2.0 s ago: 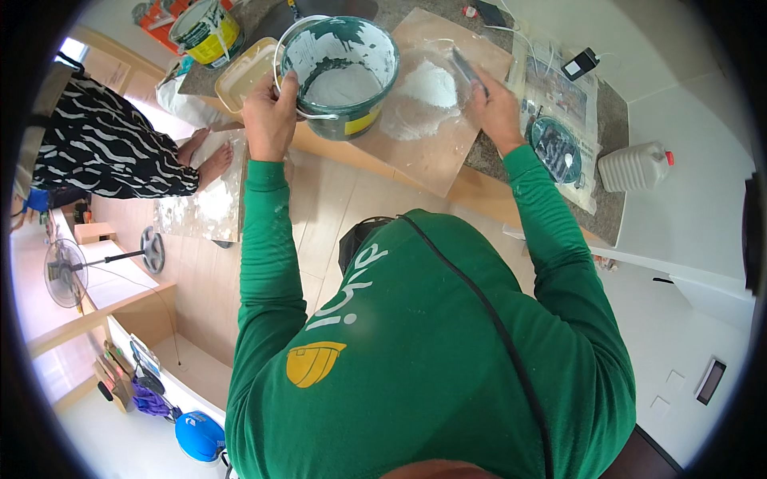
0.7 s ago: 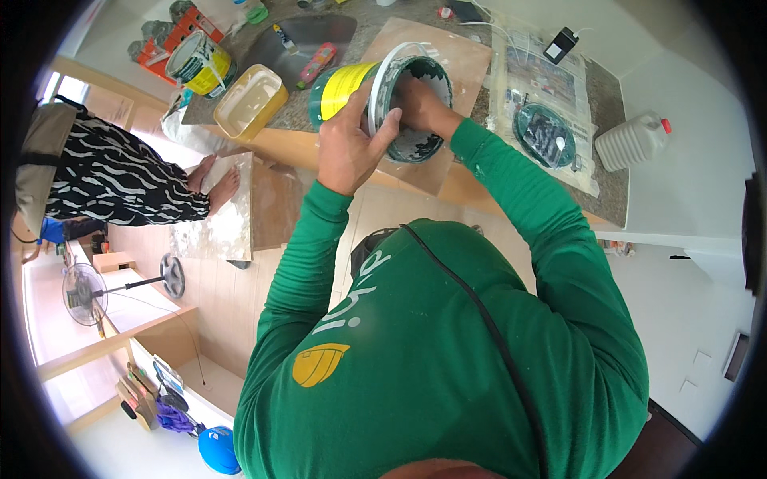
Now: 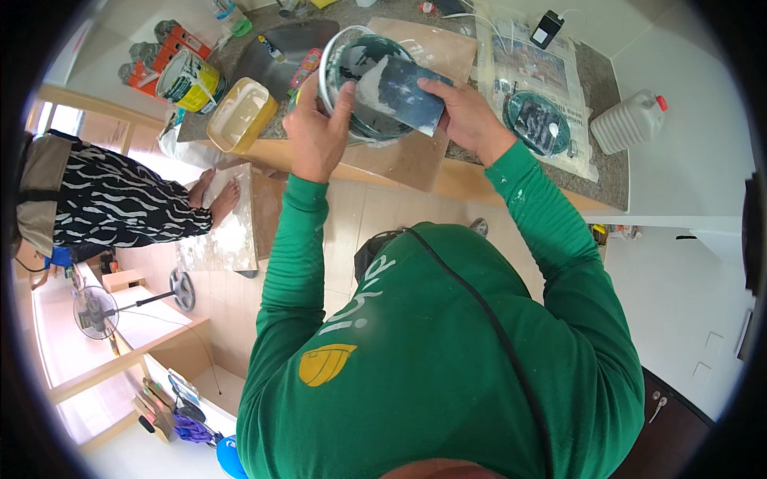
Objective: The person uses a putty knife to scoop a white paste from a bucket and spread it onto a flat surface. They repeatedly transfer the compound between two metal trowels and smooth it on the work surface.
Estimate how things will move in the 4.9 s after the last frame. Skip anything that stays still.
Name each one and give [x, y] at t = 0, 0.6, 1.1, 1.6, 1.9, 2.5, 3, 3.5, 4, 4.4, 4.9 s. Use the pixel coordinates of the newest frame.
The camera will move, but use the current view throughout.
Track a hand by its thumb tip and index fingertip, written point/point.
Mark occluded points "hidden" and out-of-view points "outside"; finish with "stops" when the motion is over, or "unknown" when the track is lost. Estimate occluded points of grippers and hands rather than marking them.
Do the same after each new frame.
green bucket of white powder: [367, 84] [302, 102] [293, 112] [292, 112] [291, 111] [512, 5] [597, 73] [582, 71] stops
flat metal scraper: [405, 93] [425, 70] [421, 135] [407, 87] [455, 69] [440, 84] [467, 62] [427, 44] [430, 38] [451, 62] [414, 74]
left hand: [351, 87]/[332, 74] [261, 115]/[270, 114] [256, 129]/[267, 129] [251, 132]/[267, 137] [251, 136]/[259, 140] outside [583, 59]/[570, 64] [526, 34]/[506, 21] [327, 159]/[331, 150] [280, 255]/[288, 255] [267, 251]/[277, 249]
right hand: [423, 80]/[414, 76] [433, 69]/[431, 59] [435, 147]/[429, 130] [429, 97]/[424, 88] [457, 69]/[457, 67] [443, 76]/[441, 62] [469, 71]/[468, 68] [450, 52]/[447, 45] [441, 41]/[440, 22] [453, 60]/[453, 48] [426, 77]/[420, 66]

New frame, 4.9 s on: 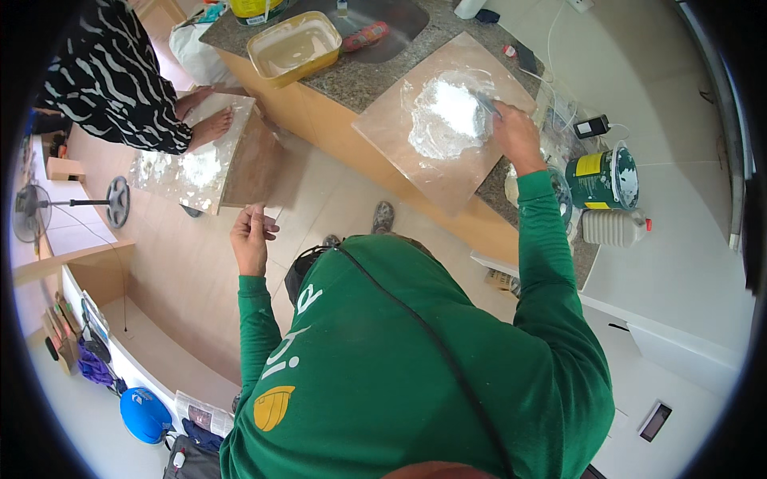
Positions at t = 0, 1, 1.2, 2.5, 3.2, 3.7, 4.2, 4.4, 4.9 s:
flat metal scraper: [484, 108] [467, 98] [469, 102] [493, 103] [463, 114] [470, 115] [483, 106] [493, 112] [500, 146]
yellow rectangular plastic tub: [295, 48] [295, 48] [295, 48] [292, 51] [297, 52] [349, 36] [384, 51] [393, 56] [415, 55]
left hand: [257, 207]/[266, 208] [279, 202]/[286, 206] [282, 193]/[288, 197] [256, 65]/[263, 70] [251, 72]/[258, 67] [295, 43]/[303, 41] [329, 51]/[335, 50] [338, 53]/[345, 53] [366, 46]/[370, 46]
right hand: [494, 117]/[492, 104] [488, 102]/[476, 96] [491, 109]/[483, 107] [496, 98]/[493, 92] [480, 127]/[472, 121] [487, 117]/[481, 112] [485, 97]/[485, 93] [497, 102]/[500, 101] [511, 140]/[504, 140]

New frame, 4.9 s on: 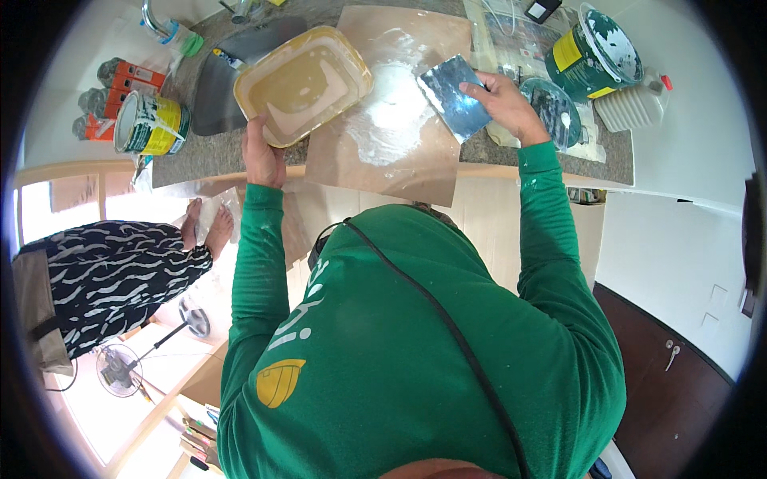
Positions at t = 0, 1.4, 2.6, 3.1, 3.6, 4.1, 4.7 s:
flat metal scraper: [455, 98] [467, 114] stops
yellow rectangular plastic tub: [302, 86] [321, 71] [316, 67] stops
left hand: [258, 115]/[267, 103] [273, 93]/[278, 87] [268, 90]/[274, 85] [259, 96]/[271, 87] stops
right hand: [461, 87]/[457, 88] [474, 104]/[469, 103] stops

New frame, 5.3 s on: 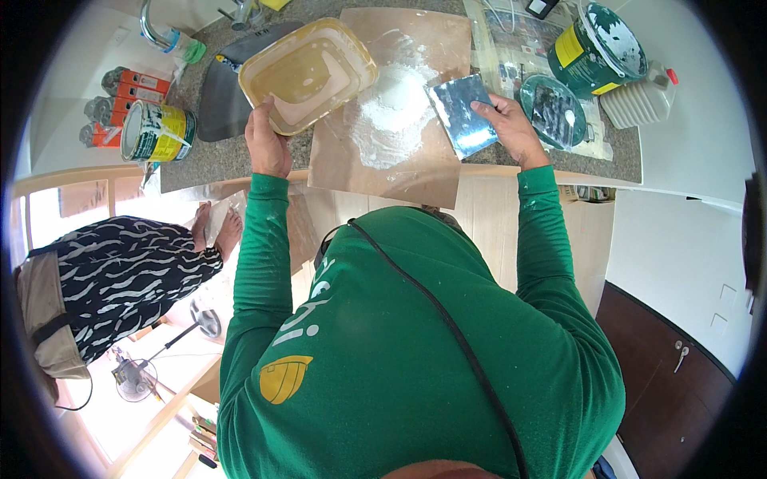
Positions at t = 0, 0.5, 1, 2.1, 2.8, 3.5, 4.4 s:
flat metal scraper: [464, 115] [466, 118] [467, 118] [466, 118] [469, 108] [469, 91] [467, 87]
yellow rectangular plastic tub: [308, 75] [311, 77] [314, 77] [311, 75] [285, 92] [244, 152] [245, 154]
left hand: [265, 100]/[275, 91] [268, 100]/[277, 92] [269, 99]/[277, 95] [267, 96]/[275, 94] [242, 122]/[253, 109] [225, 183]/[233, 172] [280, 227]/[289, 229]
right hand: [473, 105]/[466, 103] [475, 107]/[467, 105] [476, 108]/[469, 106] [475, 108]/[467, 104] [480, 98]/[473, 96] [479, 80]/[474, 79] [472, 76]/[469, 75]

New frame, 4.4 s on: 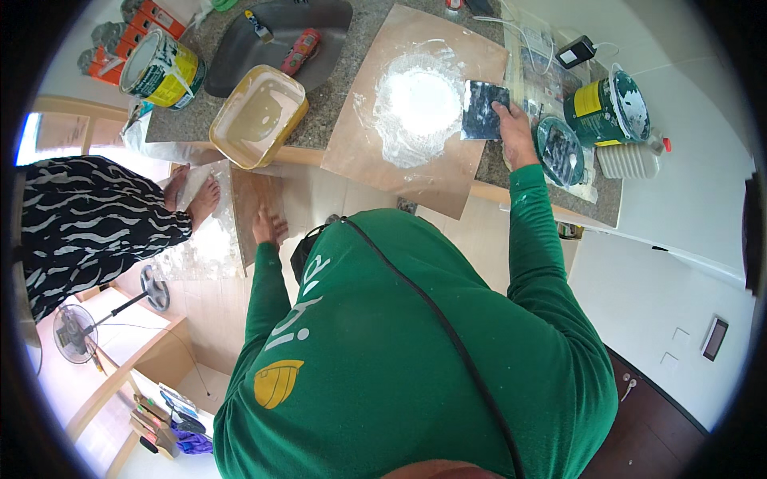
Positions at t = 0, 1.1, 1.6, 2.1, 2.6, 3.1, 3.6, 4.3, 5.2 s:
flat metal scraper: [485, 110] [474, 114] [491, 99] [432, 55] [397, 62] [407, 69] [501, 96] [469, 124] [444, 166]
left hand: [261, 207]/[267, 212] [271, 181]/[279, 194] [297, 198]/[298, 204] [295, 294]/[296, 293] [290, 268]/[294, 269] [288, 269]/[290, 270] [284, 258]/[287, 260] [280, 249]/[284, 252] [279, 252]/[284, 254]
right hand: [493, 102]/[489, 100] [489, 110]/[484, 105] [501, 90]/[497, 87] [427, 47]/[424, 34] [388, 57]/[375, 49] [411, 59]/[399, 45] [505, 85]/[504, 86] [476, 119]/[478, 116] [453, 166]/[448, 164]

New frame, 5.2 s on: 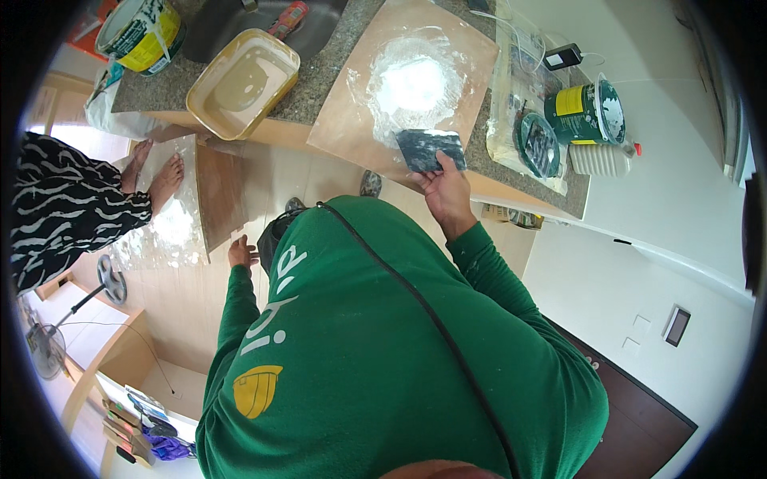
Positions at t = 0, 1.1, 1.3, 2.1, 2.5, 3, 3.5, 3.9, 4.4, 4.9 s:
flat metal scraper: [430, 150] [439, 53] [450, 52] [389, 66] [454, 72] [393, 163] [442, 106] [410, 85] [428, 89] [395, 152]
left hand: [243, 234]/[247, 237] [256, 273]/[259, 273] [261, 279]/[264, 279] [273, 285]/[275, 285] [256, 261]/[259, 263] [226, 223]/[229, 226] [223, 241]/[226, 242] [243, 253]/[246, 255] [229, 239]/[233, 242] [232, 236]/[235, 240]
right hand: [440, 151]/[434, 148] [443, 47]/[436, 37] [450, 46]/[438, 34] [397, 60]/[371, 54] [465, 77]/[457, 72] [408, 164]/[401, 160] [455, 100]/[449, 99] [430, 101]/[423, 89] [429, 103]/[427, 98] [407, 160]/[402, 156]

